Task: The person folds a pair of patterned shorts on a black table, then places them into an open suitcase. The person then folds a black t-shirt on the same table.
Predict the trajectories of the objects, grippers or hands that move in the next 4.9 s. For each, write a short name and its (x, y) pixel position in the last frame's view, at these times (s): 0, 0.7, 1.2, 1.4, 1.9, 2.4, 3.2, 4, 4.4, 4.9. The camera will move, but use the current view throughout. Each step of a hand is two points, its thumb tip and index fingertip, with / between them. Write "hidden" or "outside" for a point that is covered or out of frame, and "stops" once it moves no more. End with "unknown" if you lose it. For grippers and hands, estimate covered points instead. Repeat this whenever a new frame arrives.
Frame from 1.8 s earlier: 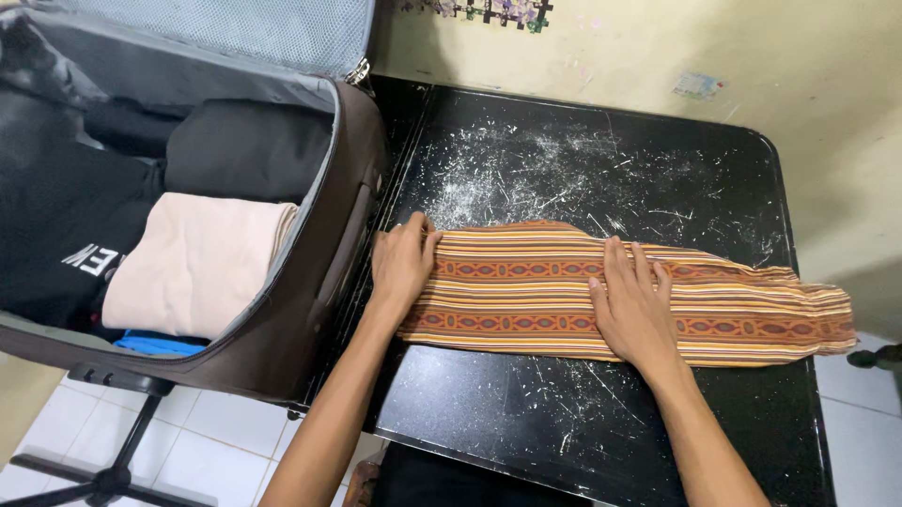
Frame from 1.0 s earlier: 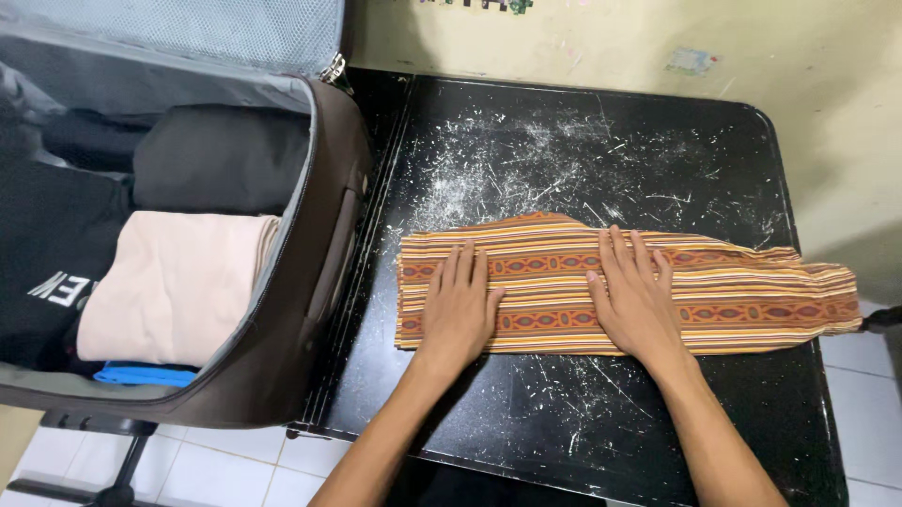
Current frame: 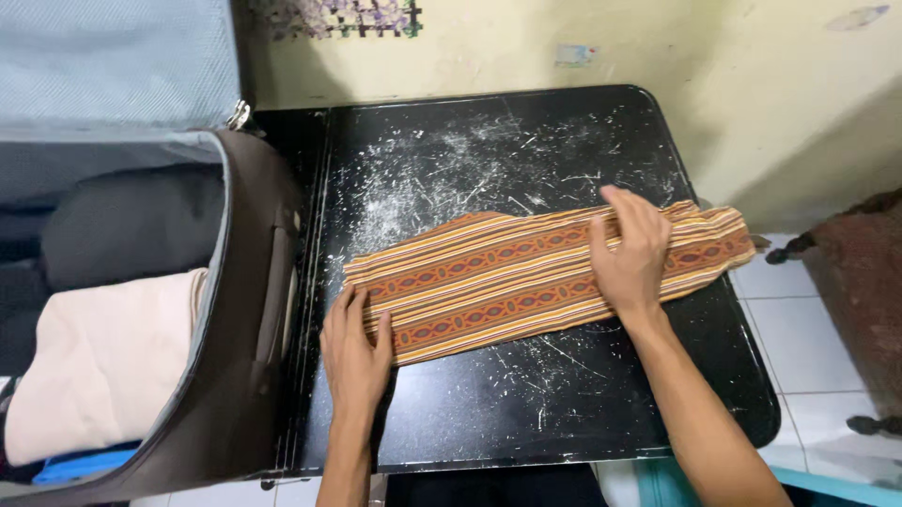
orange striped patterned shorts: (543, 279) (539, 279) (515, 278) (479, 281) (452, 280) (454, 285) (453, 287) (450, 285) (439, 293) (447, 286)
left hand: (386, 316)/(361, 289) (380, 315)/(361, 291) (379, 316)/(367, 294) (383, 314)/(373, 295) (432, 305)/(403, 295) (436, 302)/(399, 285) (421, 295)/(391, 284) (421, 294)/(390, 281) (375, 304)/(334, 298) (447, 296)/(422, 258)
right hand: (598, 222)/(607, 192) (719, 241)/(754, 230) (667, 230)/(716, 201) (568, 249)/(604, 212) (429, 350)/(429, 307) (535, 322)/(560, 293) (526, 330)/(555, 290) (539, 316)/(569, 284) (529, 324)/(560, 284) (529, 314)/(554, 283)

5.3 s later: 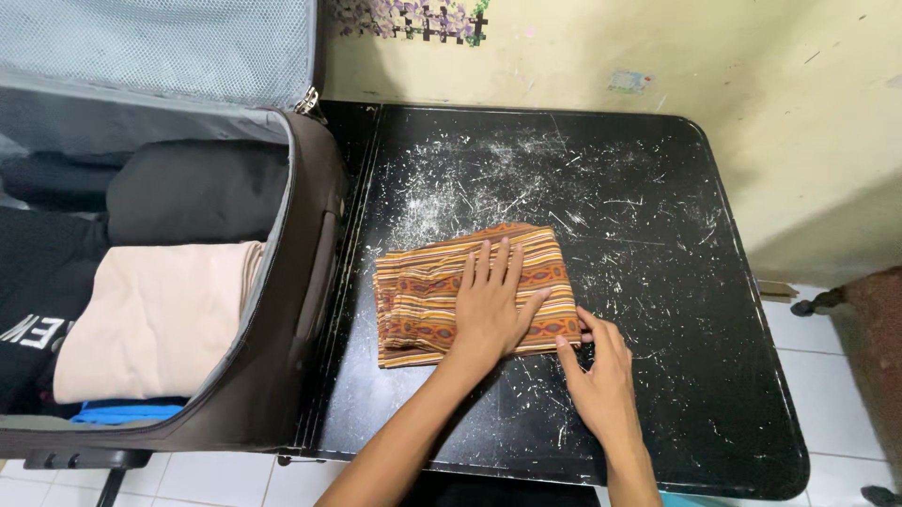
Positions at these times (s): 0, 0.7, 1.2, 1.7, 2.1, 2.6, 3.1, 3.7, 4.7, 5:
orange striped patterned shorts: (472, 296) (473, 297) (458, 293) (431, 277) (415, 282) (422, 287) (415, 308) (454, 322) (476, 322) (477, 324)
left hand: (547, 293)/(516, 245) (528, 287)/(513, 245) (503, 255)/(501, 241) (423, 278)/(417, 260) (393, 293)/(369, 256) (414, 295)/(395, 260) (410, 303)/(372, 275) (408, 326)/(395, 320) (411, 272)/(410, 279) (419, 275)/(406, 261)
right hand: (558, 341)/(577, 310) (563, 311)/(580, 296) (525, 293)/(528, 270) (422, 349)/(420, 311) (412, 372)/(411, 325) (434, 308)/(417, 283) (422, 272)/(423, 243) (508, 378)/(527, 357) (539, 316)/(531, 322) (528, 325)/(555, 291)

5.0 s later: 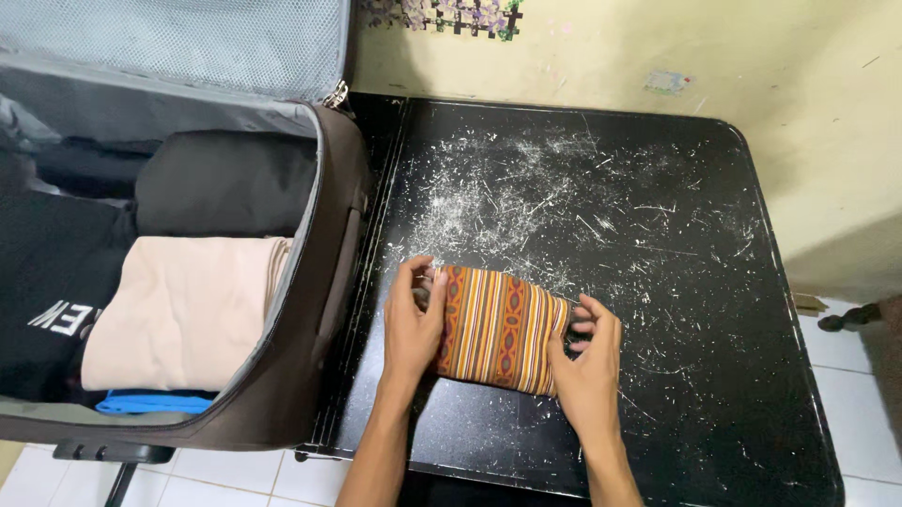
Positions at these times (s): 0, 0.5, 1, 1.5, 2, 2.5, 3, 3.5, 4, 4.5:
orange striped patterned shorts: (502, 330) (483, 330) (500, 332) stops
left hand: (445, 276)/(432, 261) (453, 282)/(443, 277) (450, 282)/(436, 277) (429, 293)/(450, 272) (440, 288)/(446, 280) (439, 288)/(437, 262) (440, 282)/(449, 271) (457, 291)/(454, 264) (477, 305)/(475, 275) (469, 312)/(446, 269)
right hand: (554, 334)/(584, 300) (508, 325)/(534, 286) (551, 303)/(559, 309) (555, 302)/(567, 316) (563, 300)/(570, 313) (543, 302)/(550, 315) (557, 301)/(559, 313) (553, 306)/(560, 299) (500, 332)/(528, 284) (518, 318)/(560, 281)

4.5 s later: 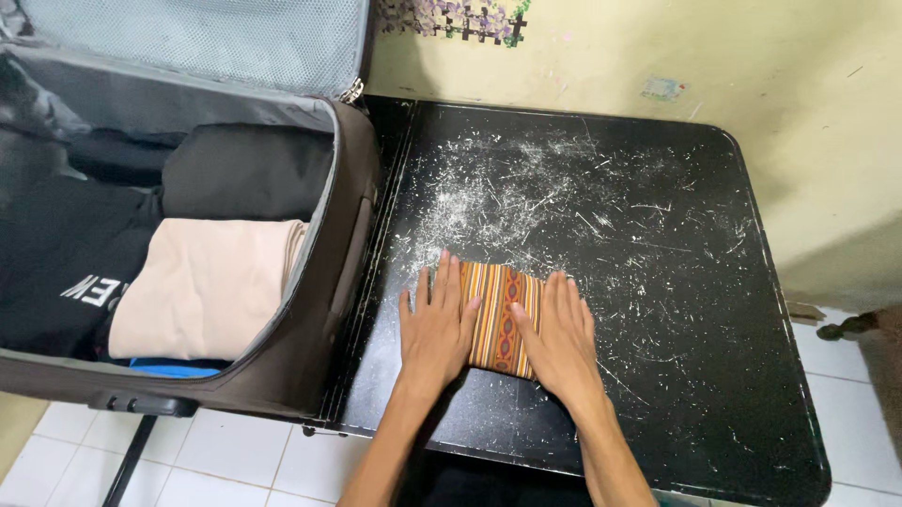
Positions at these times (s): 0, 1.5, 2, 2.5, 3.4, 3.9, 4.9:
orange striped patterned shorts: (499, 318) (480, 333) (502, 347) (466, 310) (244, 278) (256, 298) (223, 261)
left hand: (473, 300)/(451, 260) (419, 334)/(458, 310) (436, 354)/(471, 321) (362, 349)/(342, 284) (161, 305)/(143, 256) (223, 270)/(205, 215) (289, 295)/(257, 237)
right hand: (519, 306)/(559, 273) (492, 406)/(493, 385) (561, 364)/(559, 329) (538, 316)/(539, 273) (246, 269)/(258, 230) (243, 277)/(220, 225) (404, 329)/(383, 269)

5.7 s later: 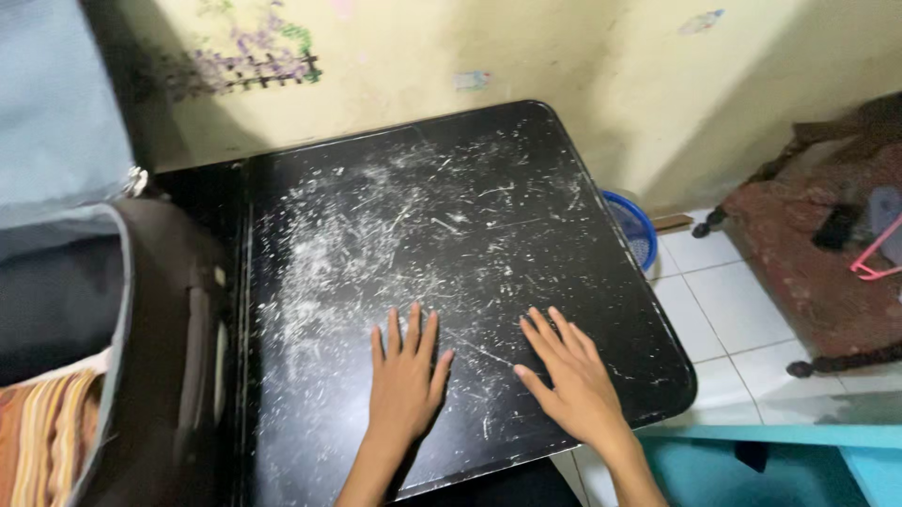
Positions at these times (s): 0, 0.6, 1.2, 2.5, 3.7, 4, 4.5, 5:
black t-shirt with small logo: hidden hidden hidden hidden (544, 276) (438, 266) (407, 254) (409, 265)
left hand: (449, 355)/(431, 315) (434, 359)/(417, 316) (469, 352)/(463, 310) outside (480, 303)/(491, 278) (390, 294)/(395, 264) (358, 267)/(336, 247) (367, 276)/(348, 278)
right hand: (519, 368)/(525, 320) (517, 360)/(519, 324) (574, 429)/(553, 399) unknown

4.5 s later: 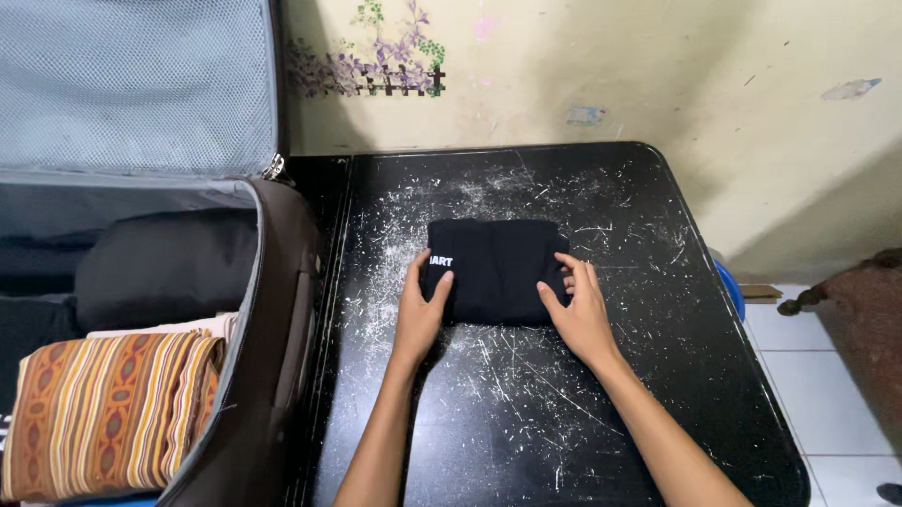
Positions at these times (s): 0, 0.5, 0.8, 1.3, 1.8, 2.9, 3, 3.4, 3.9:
black t-shirt with small logo: (498, 272) (498, 282) (498, 282) (492, 277) (490, 279) (485, 333) (489, 337) (495, 334) (489, 327)
left hand: (449, 276)/(429, 252) (455, 285)/(436, 284) (455, 280)/(446, 279) (453, 278)/(443, 269) (438, 276)/(439, 269) (436, 305)/(435, 264) (438, 304)/(439, 267) (453, 285)/(427, 258) (477, 319)/(430, 273)
right hand: (542, 287)/(562, 257) (544, 300)/(552, 289) (544, 285)/(566, 253) (524, 315)/(527, 281) (519, 313)/(513, 293) (541, 285)/(554, 247) (534, 288)/(563, 239) (555, 278)/(564, 269) (534, 287)/(564, 234)

